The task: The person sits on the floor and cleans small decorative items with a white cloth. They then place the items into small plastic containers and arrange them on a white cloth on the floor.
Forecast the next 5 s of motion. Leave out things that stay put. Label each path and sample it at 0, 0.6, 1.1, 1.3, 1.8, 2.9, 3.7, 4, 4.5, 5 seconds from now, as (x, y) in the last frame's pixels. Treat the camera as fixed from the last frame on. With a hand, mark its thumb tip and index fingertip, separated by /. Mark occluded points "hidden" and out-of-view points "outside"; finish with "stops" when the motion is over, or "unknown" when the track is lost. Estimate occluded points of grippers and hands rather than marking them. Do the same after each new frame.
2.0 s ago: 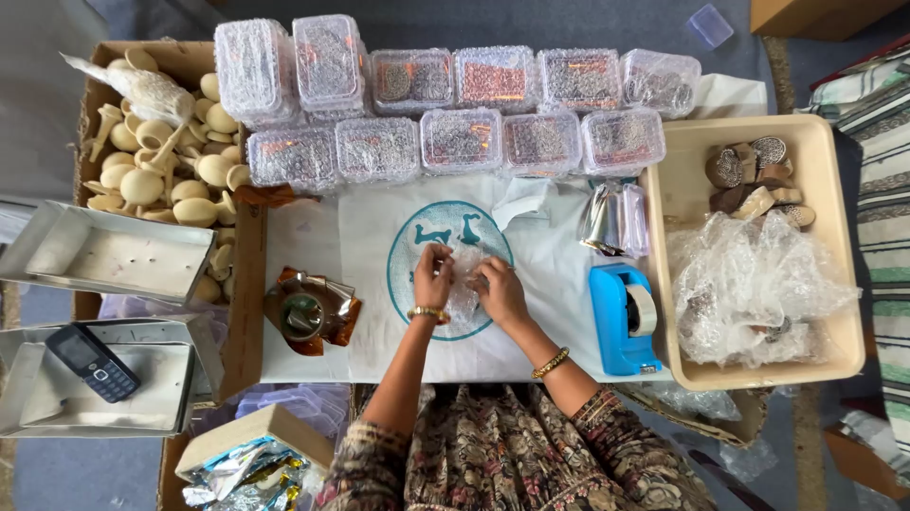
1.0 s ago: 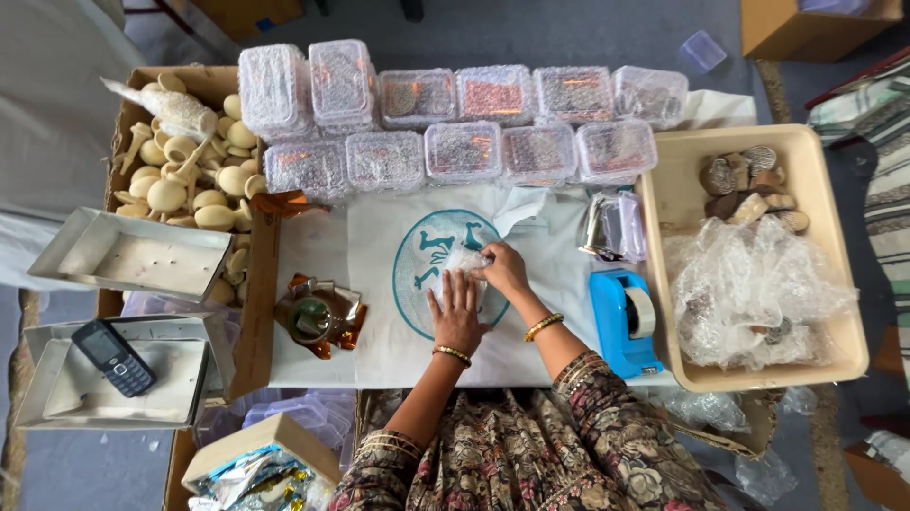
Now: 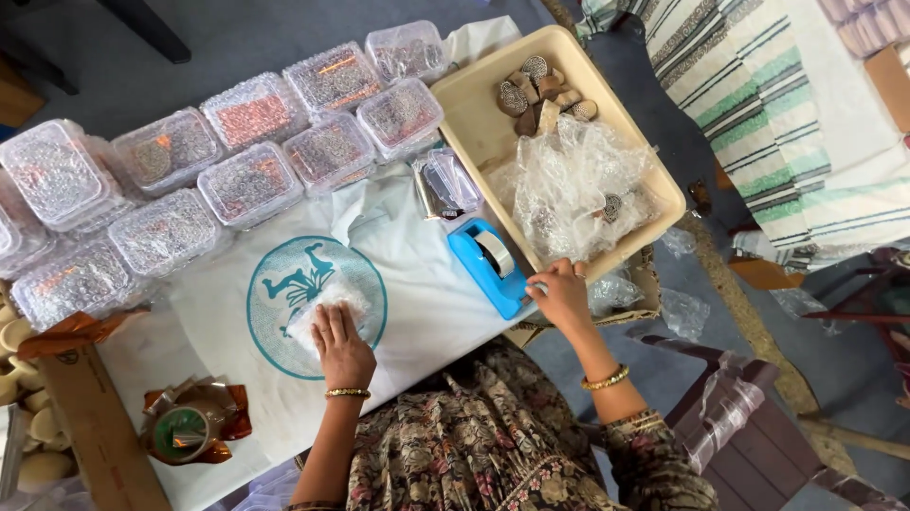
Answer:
bubble-wrapped plastic container: (328, 315) (331, 316) (328, 314) (328, 313) (326, 313) (329, 316) (345, 323) (347, 321) (348, 317) (355, 317)
strip of clear tape: hidden (521, 279) (529, 296) (528, 296) (525, 300) hidden (362, 307) (356, 311) (359, 305) hidden
right hand: (530, 288)/(533, 281) (531, 287)/(534, 286) (530, 299)/(531, 304) (528, 301)/(531, 305) (534, 307)/(530, 308) (516, 340)/(515, 337) (362, 312)/(360, 301) (358, 318)/(358, 306) (362, 306)/(365, 295) (369, 300)/(372, 288)

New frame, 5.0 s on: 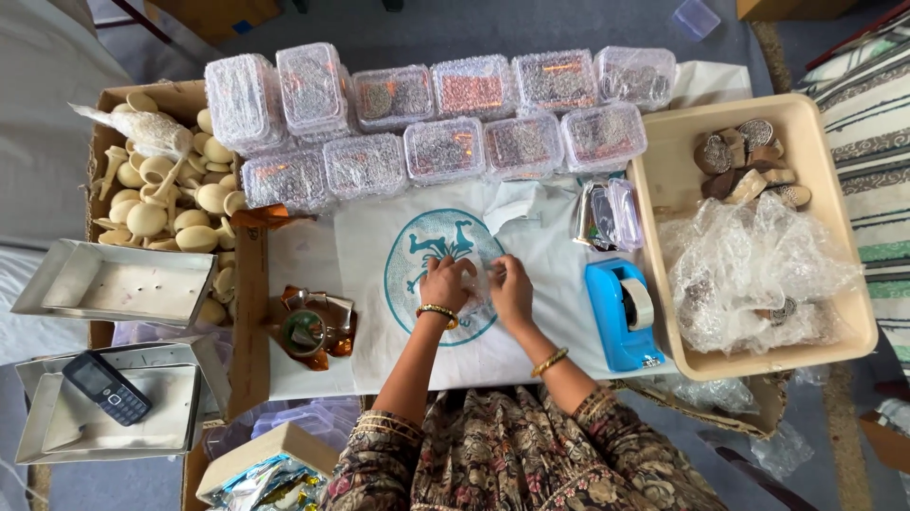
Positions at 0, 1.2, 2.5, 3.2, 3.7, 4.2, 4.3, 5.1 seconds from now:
bubble-wrapped plastic container: (468, 288) (472, 303) (469, 290) (433, 121) (419, 88) (411, 89) (413, 90) (402, 84)
left hand: (468, 296)/(471, 275) (460, 324)/(464, 282) (454, 295)/(452, 291) (399, 142)/(367, 112) (363, 87)/(353, 36) (358, 87)/(348, 39) (359, 88)/(350, 43) (359, 80)/(344, 41)
right hand: (485, 278)/(493, 268) (491, 284)/(484, 271) (481, 288)/(492, 273) (452, 124)/(459, 107) (428, 74)/(453, 67) (427, 77)/(457, 44) (425, 72)/(455, 49) (373, 131)/(375, 58)

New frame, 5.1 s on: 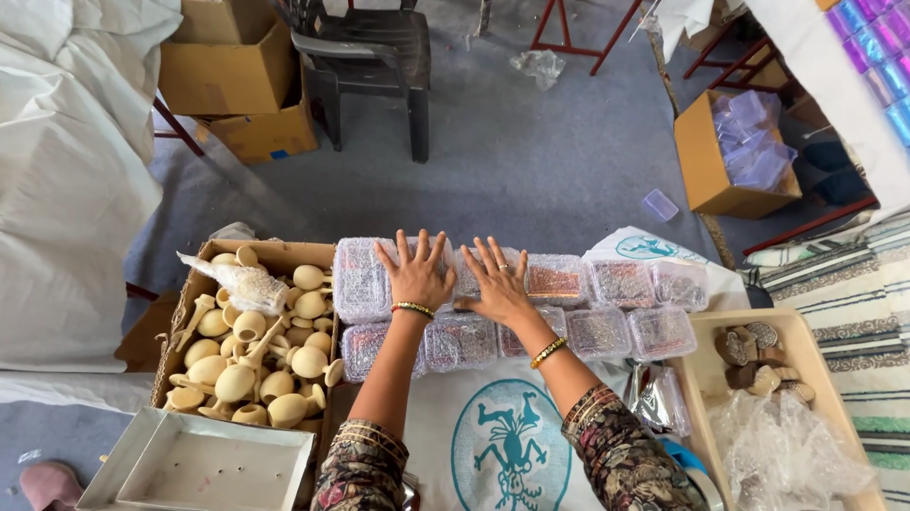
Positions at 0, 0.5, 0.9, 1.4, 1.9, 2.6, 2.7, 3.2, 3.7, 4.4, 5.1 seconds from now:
left hand: (451, 268)/(440, 232) (452, 271)/(440, 235) (463, 274)/(460, 239) (475, 290)/(484, 272) (469, 292)/(491, 272) (465, 291)/(482, 265) (469, 287)/(484, 268) (479, 286)/(486, 268) (471, 276)/(475, 230) (491, 287)/(484, 244) (468, 290)/(476, 246)
right hand: (451, 310)/(462, 247) (453, 313)/(464, 250) (494, 298)/(513, 253) (566, 438)/(568, 411) (620, 502)/(618, 482) outside/(631, 510) outside/(627, 509) outside outside outside outside

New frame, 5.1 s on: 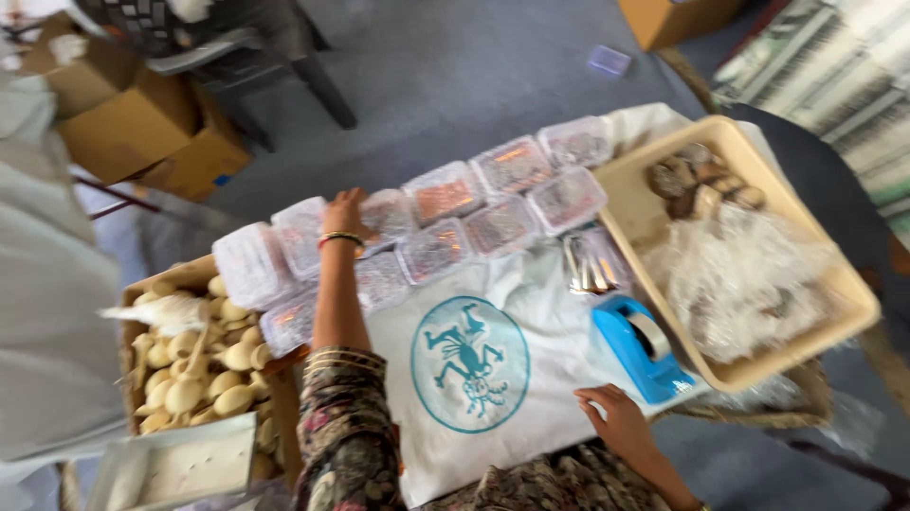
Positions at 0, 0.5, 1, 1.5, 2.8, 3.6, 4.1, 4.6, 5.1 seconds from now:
bubble-wrapped plastic container: (380, 217) (370, 222) (370, 223) (370, 221) (358, 231) stops
left hand: (373, 239)/(363, 197) (367, 227)/(354, 197) (368, 224)/(352, 201) (366, 221)/(351, 201) (481, 432)/(478, 436) (467, 357)/(463, 338) outside/(472, 470) (487, 412)/(471, 376) (435, 484)/(421, 449)
right hand: (584, 406)/(580, 394) (596, 408)/(590, 399) (605, 421)/(599, 411) (613, 424)/(608, 414) (604, 354)/(599, 347) (474, 350)/(461, 336) (520, 505)/(483, 472) (508, 366)/(518, 331) (490, 447)/(479, 411)

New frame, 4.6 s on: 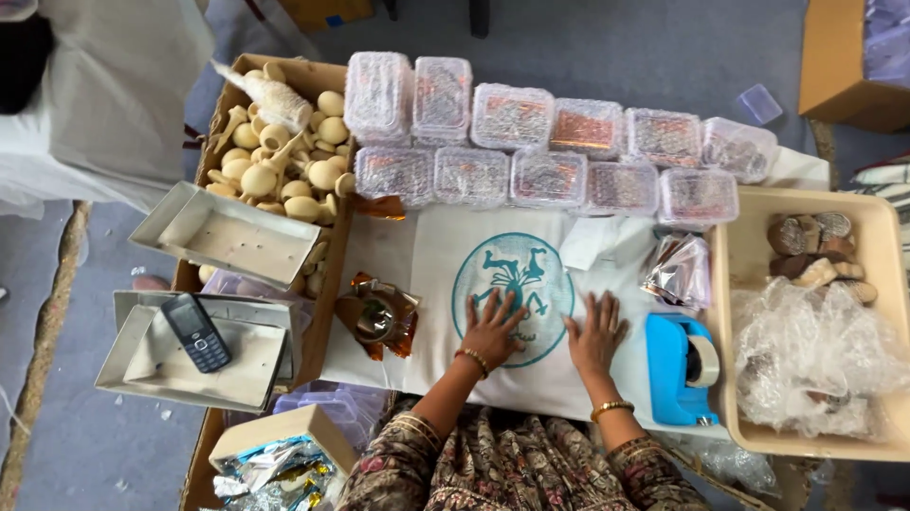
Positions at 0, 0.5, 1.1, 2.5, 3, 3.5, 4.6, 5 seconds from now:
round carved wooden stamp: (791, 234) (791, 234) (791, 234) (791, 234) (791, 234) (791, 234) (791, 234) (797, 214)
left hand: (525, 345)/(526, 307) (447, 379)/(449, 344) (432, 372)/(425, 337) (456, 366)/(453, 364) (491, 363)/(481, 365) (498, 364)/(496, 361) (573, 369)/(574, 367) (583, 367)/(583, 366)
right hand: (565, 317)/(591, 292) (516, 374)/(522, 339) (513, 372)/(519, 340) (538, 345)/(554, 316) (501, 388)/(494, 379) (638, 366)/(633, 364) (740, 240)/(763, 233) (777, 223)/(801, 211)

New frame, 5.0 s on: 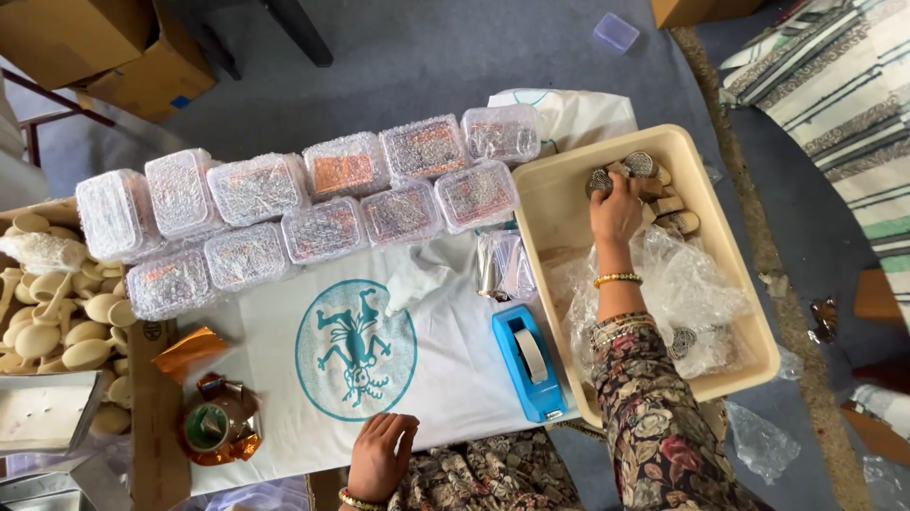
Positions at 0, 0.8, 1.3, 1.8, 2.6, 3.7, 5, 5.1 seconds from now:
round carved wooden stamp: (600, 183) (607, 197) (367, 361) (372, 354) (380, 344) stops
tape roll with green core: (208, 424) (208, 424) (208, 424) (221, 418) (229, 413) (237, 419) (206, 431) (206, 431)
orange and silver foil sheet: (191, 352) (191, 352) (191, 352) (191, 352) (193, 369) (210, 392) (223, 411) (223, 411)
black keypad mobile phone: outside outside outside outside outside outside outside (24, 507)
left hand: (412, 427)/(412, 426) (387, 443)/(388, 441) (343, 424)/(345, 422) (260, 428)/(217, 405) (263, 419)/(206, 397) (257, 428)/(204, 417) (50, 506)/outside (56, 500)/outside
right hand: (599, 192)/(613, 173) (599, 208)/(625, 177) (381, 369)/(371, 336) (324, 372)/(313, 344) (269, 375)/(257, 359) (275, 444)/(276, 436) (413, 371)/(403, 355) (410, 377)/(400, 363)

